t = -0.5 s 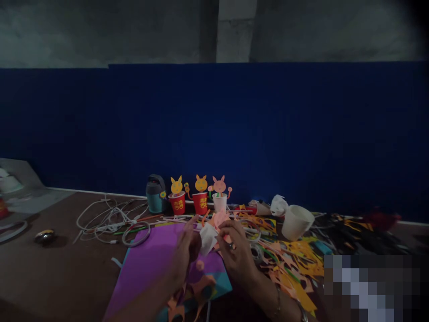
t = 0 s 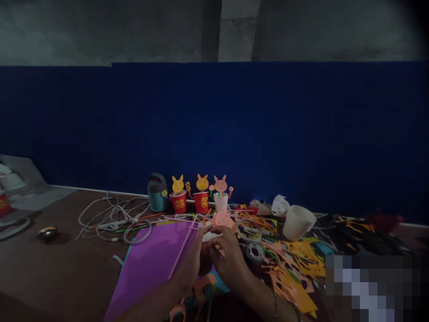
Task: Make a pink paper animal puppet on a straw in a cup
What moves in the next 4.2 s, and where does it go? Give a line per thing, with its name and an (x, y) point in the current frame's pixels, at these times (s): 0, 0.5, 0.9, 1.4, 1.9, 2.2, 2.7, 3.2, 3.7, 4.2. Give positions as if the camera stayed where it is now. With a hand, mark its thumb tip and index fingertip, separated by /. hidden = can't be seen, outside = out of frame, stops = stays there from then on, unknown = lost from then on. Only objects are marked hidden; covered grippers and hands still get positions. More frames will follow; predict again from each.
right hand: (214, 248)/(209, 250) (212, 249)/(207, 246) (215, 236)/(216, 243) (215, 237)/(215, 244) (221, 232)/(218, 236) (215, 239)/(212, 238) (214, 239)/(212, 246) (219, 236)/(217, 240) (220, 240)/(216, 234) (214, 238)/(215, 241)

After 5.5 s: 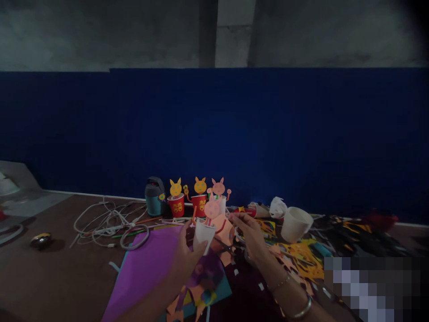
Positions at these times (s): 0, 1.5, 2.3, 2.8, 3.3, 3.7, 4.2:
white paper cup with pink animal puppet: (205, 233) hidden (211, 236) (211, 237) (209, 236) (208, 235) (212, 243)
small round pink paper paw: (229, 216) (230, 221) (231, 221) (229, 222) (227, 220) (225, 219) (221, 221)
right hand: (232, 215)/(231, 217) (227, 222)/(228, 224) (228, 223)/(230, 211) (228, 222)/(231, 230) (227, 220)/(224, 213) (222, 228)/(220, 232) (221, 232)/(223, 241)

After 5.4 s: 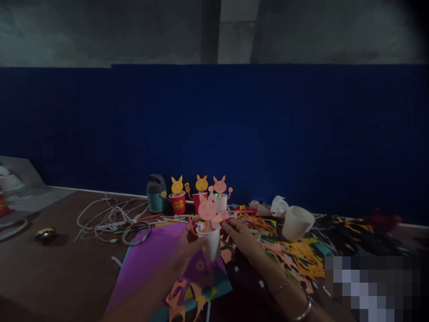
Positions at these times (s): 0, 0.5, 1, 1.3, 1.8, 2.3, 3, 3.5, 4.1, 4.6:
white paper cup with pink animal puppet: (209, 235) (202, 231) (198, 228) stops
black-handled scissors: (235, 246) (235, 246) hidden hidden hidden hidden hidden (224, 244) stops
thin white tape roll: hidden (248, 231) (243, 229) (232, 221) (219, 224) (203, 240) (204, 238) (246, 230) (246, 234) (246, 234)
small round pink paper paw: (224, 216) (213, 213) hidden hidden hidden (209, 213) stops
right hand: (223, 222)/(221, 229) (207, 267)/(206, 270) (243, 233)/(242, 232) (234, 227)/(232, 229) (220, 239)/(217, 240) (215, 243)/(209, 243) (213, 242)/(209, 247) (232, 239)/(230, 237) (207, 270)/(208, 269) (214, 236)/(211, 245)

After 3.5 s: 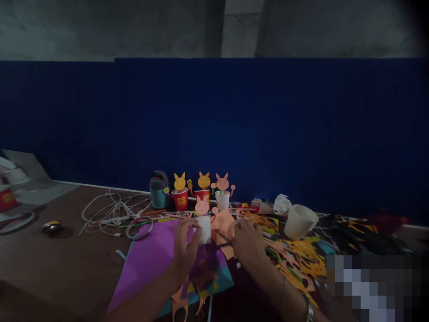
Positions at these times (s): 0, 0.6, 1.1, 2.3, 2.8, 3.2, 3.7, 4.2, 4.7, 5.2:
left hand: (198, 229)/(199, 229) (200, 230)/(201, 232) (209, 235)/(208, 238) (213, 238)/(213, 244) (215, 240)/(214, 247) (213, 237)/(211, 243) (212, 238)/(210, 246) (214, 242)/(213, 249) (210, 236)/(209, 242) (210, 241)/(211, 246)
right hand: (234, 236)/(233, 234) (209, 265)/(210, 264) (217, 232)/(213, 241) (215, 233)/(217, 239) (214, 235)/(217, 240) (215, 232)/(215, 239) (215, 234)/(215, 240) (215, 235)/(216, 241) (217, 235)/(215, 237) (215, 236)/(214, 243)

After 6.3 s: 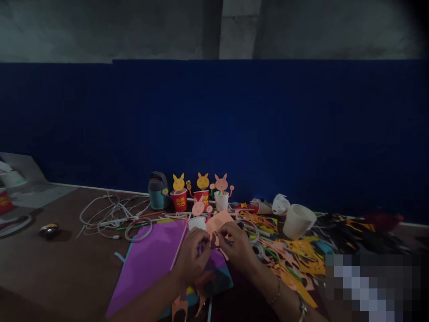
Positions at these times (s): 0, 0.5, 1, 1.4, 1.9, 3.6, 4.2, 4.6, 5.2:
white paper cup with pink animal puppet: (197, 221) (197, 221) (197, 221) (197, 221) (197, 221) (220, 238) (225, 246) stops
small round pink paper paw: hidden hidden hidden (209, 236) (211, 238) (219, 227) stops
left hand: (209, 242)/(211, 247) (210, 242)/(211, 248) (210, 240)/(210, 246) (208, 236)/(207, 244) (209, 235)/(208, 243) (218, 252)/(206, 222) (221, 264)/(213, 229) stops
right hand: (220, 235)/(219, 242) (216, 241)/(213, 244) (223, 230)/(224, 236) (220, 236)/(216, 230) (214, 238)/(216, 242) (225, 226)/(220, 228) (226, 225)/(221, 227) (227, 226)/(223, 227) (226, 227)/(221, 222)

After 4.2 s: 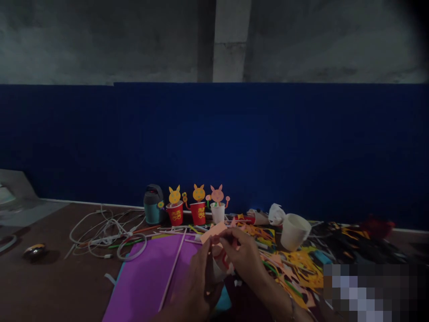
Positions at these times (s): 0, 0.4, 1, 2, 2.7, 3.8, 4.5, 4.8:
white paper cup with pink animal puppet: (220, 259) (220, 260) (220, 261) (210, 247) (198, 241) (184, 228) (195, 236) (203, 243)
black-handled scissors: (225, 257) (225, 257) (225, 257) (225, 257) (232, 257) (232, 260) (223, 270) (220, 272)
small round pink paper paw: hidden hidden hidden hidden (213, 221) (196, 207) (211, 217) (222, 225)
small round pink paper paw: (216, 240) (216, 240) (217, 241) (206, 238) (182, 223) (165, 218) (177, 218) (187, 221)
left hand: (219, 281)/(209, 243) (219, 283)/(211, 242) (219, 282)/(211, 244) (214, 259)/(202, 232) (201, 245)/(191, 231) (188, 232)/(184, 225) (200, 242)/(196, 228) (207, 252)/(202, 235)
right hand: (222, 238)/(217, 240) (222, 238)/(219, 240) (222, 240)/(217, 235) (233, 228)/(228, 224) (244, 263)/(240, 263) (243, 271)/(239, 269) (234, 288)/(221, 269) (226, 289)/(224, 285)

